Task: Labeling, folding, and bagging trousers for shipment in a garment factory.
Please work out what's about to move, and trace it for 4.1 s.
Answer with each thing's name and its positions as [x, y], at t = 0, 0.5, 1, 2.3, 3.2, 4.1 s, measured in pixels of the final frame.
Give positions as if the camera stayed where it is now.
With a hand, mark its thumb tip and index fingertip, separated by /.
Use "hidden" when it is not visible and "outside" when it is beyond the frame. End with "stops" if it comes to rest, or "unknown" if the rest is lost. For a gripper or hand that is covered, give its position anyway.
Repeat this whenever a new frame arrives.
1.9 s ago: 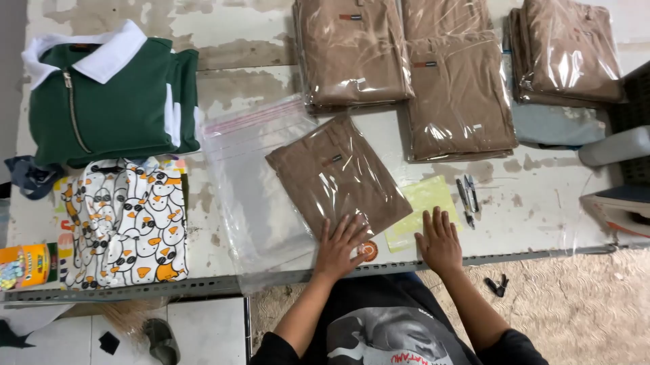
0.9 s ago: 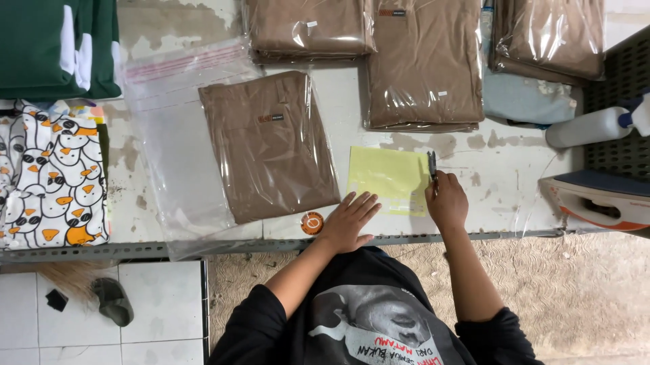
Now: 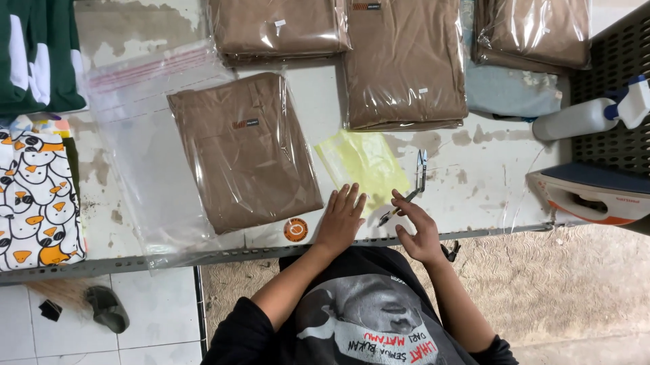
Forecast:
yellow label sheet: [363, 170] [380, 196] [380, 190] [371, 192] stops
black pen: [399, 207] [385, 218] [385, 223] [377, 202] stops
left hand: [363, 218]/[365, 196] [341, 223]/[358, 211] [356, 234]/[354, 205] [354, 230]/[351, 199] stops
right hand: [399, 226]/[393, 200] [387, 220]/[375, 213] [387, 223]/[379, 222] [363, 197]/[366, 194] [363, 194]/[370, 194] [368, 193]/[372, 193]

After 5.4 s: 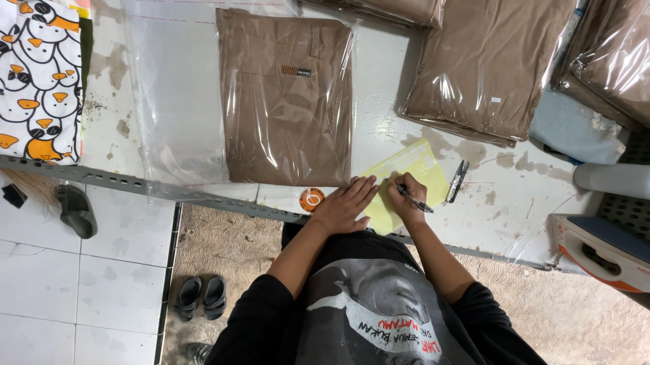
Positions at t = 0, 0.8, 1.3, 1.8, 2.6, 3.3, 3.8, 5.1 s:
yellow label sheet: [402, 187] [401, 185] [403, 189] [404, 191] [386, 227] [369, 246] [405, 182] [398, 174]
black pen: [412, 198] [434, 182] [471, 177] [474, 168] stops
left hand: [370, 217]/[377, 186] [371, 215]/[379, 185] [369, 218]/[379, 186] [368, 216]/[372, 195] [365, 220]/[361, 233] [368, 236]/[368, 235] [373, 194]/[360, 173] [248, 175]/[249, 160]
right hand: [391, 182]/[395, 184] [412, 170]/[413, 178] [432, 186]/[460, 180] [383, 201]/[392, 187] [362, 232]/[369, 219] [373, 237]/[372, 230] [403, 212]/[411, 206] [300, 167]/[302, 163]

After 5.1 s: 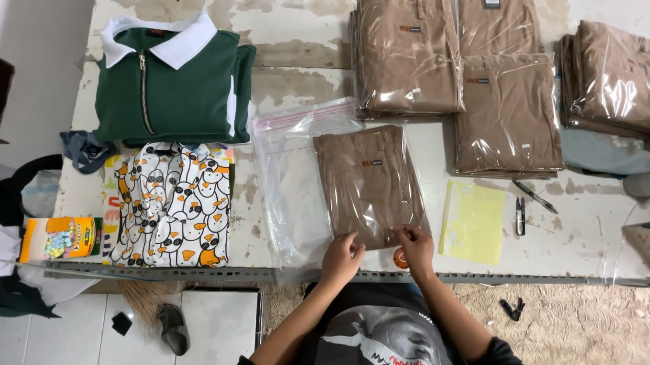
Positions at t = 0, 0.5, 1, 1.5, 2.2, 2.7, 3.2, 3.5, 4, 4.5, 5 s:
brown trousers in clear plastic bag: [371, 187] [370, 187] [373, 196] [391, 183] [422, 41] [423, 38] [415, 48] stops
yellow label sheet: [473, 221] [473, 221] [473, 221] [473, 221] [473, 221] [473, 221] [473, 221] [473, 221] [436, 237] [571, 171] [541, 113]
small white sticker: hidden hidden [381, 234] [401, 233] [428, 71] [427, 75] stops
left hand: [364, 244]/[357, 234] [349, 245]/[346, 237] [346, 218]/[334, 214] [340, 215]/[343, 193] [381, 106]/[371, 108] [400, 97]/[385, 74] [397, 138]/[386, 101] [393, 225]/[393, 199] [384, 250]/[387, 226] [387, 250]/[386, 224] [424, 258]/[411, 236]
right hand: [395, 232]/[394, 229] [400, 227]/[413, 224] [410, 219]/[413, 217] [442, 210]/[438, 196] [450, 120]/[465, 91] [450, 123]/[458, 94] [461, 132]/[475, 99] [465, 226]/[501, 211] [455, 278]/[436, 258] [602, 207]/[587, 209] [519, 163]/[529, 132]

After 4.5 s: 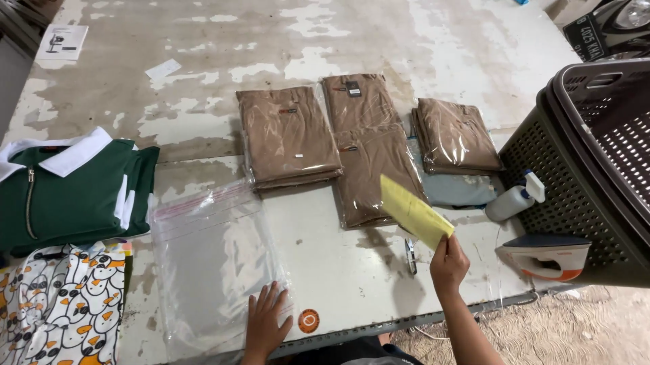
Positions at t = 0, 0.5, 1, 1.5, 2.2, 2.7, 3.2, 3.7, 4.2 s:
yellow label sheet: [415, 212] [397, 170] stops
black pen: [415, 236] [415, 236] [415, 237] [397, 178] stops
black thread snips: [410, 257] [410, 257] [410, 257] [410, 257] [479, 236] [479, 244] stops
unbagged brown trousers: hidden hidden hidden hidden hidden [604, 176] [604, 176] [604, 176] [614, 148]
left hand: [291, 316]/[287, 289] [330, 318]/[317, 297] stops
right hand: [447, 238]/[440, 241] [395, 212]/[394, 186] [428, 250]/[426, 245] [402, 196]/[407, 189] [463, 253]/[469, 241] [570, 288]/[562, 281] outside [575, 241]/[559, 223] [643, 172]/[642, 163]

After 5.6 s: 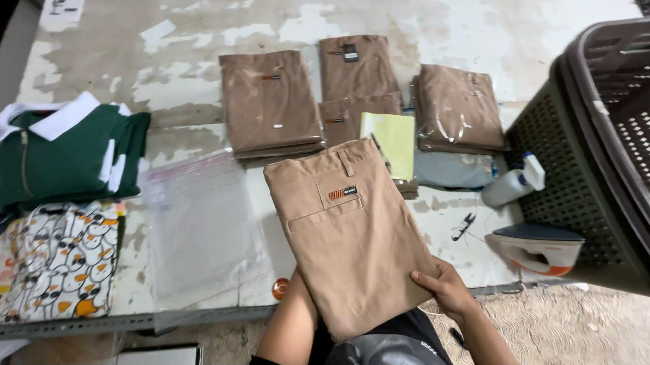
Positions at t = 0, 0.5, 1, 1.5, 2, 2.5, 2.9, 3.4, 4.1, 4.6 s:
unbagged brown trousers: [350, 235] [302, 212] [323, 238] [326, 239] [357, 232] [377, 246] [320, 249] [312, 250] [304, 252] [306, 255]
left hand: [283, 198]/[320, 168] [250, 248]/[247, 217] [251, 222]/[252, 221] [278, 265]/[274, 257] [274, 261]/[266, 256] [268, 249]/[263, 243] [205, 278]/[192, 268] [227, 262]/[233, 257] [206, 294]/[207, 274] [223, 253]/[217, 244]
right hand: [414, 276]/[409, 262] [378, 240]/[385, 218] [369, 279]/[365, 274] [289, 281]/[289, 250] [440, 243]/[449, 234] [488, 248]/[497, 235] [431, 277]/[448, 270] [251, 288]/[251, 255] [303, 220]/[298, 223] [289, 215]/[285, 218]

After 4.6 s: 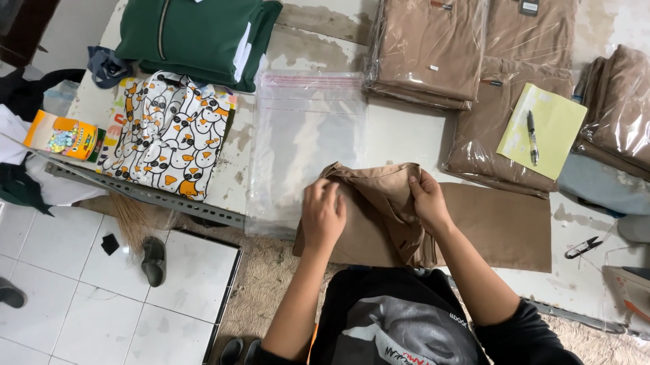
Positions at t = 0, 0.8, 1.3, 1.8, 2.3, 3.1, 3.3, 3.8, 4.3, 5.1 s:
unbagged brown trousers: [425, 221] [433, 218] [435, 219] [446, 228] [439, 230] stops
left hand: [337, 196]/[332, 184] [347, 175]/[341, 176] [350, 198]/[353, 176] [381, 209]/[388, 199] [372, 217]/[382, 214] [374, 231]/[385, 233] [387, 233]/[382, 222] [369, 223]/[370, 214] [378, 204]/[366, 205] [376, 215]/[368, 202]
right hand: [413, 174]/[406, 175] [421, 155]/[413, 154] [457, 174]/[449, 170] [402, 197]/[401, 178] [410, 188]/[407, 174] [422, 187]/[414, 177] [413, 194]/[407, 183] [424, 192]/[411, 179] [390, 210]/[392, 183] [381, 206]/[389, 186]

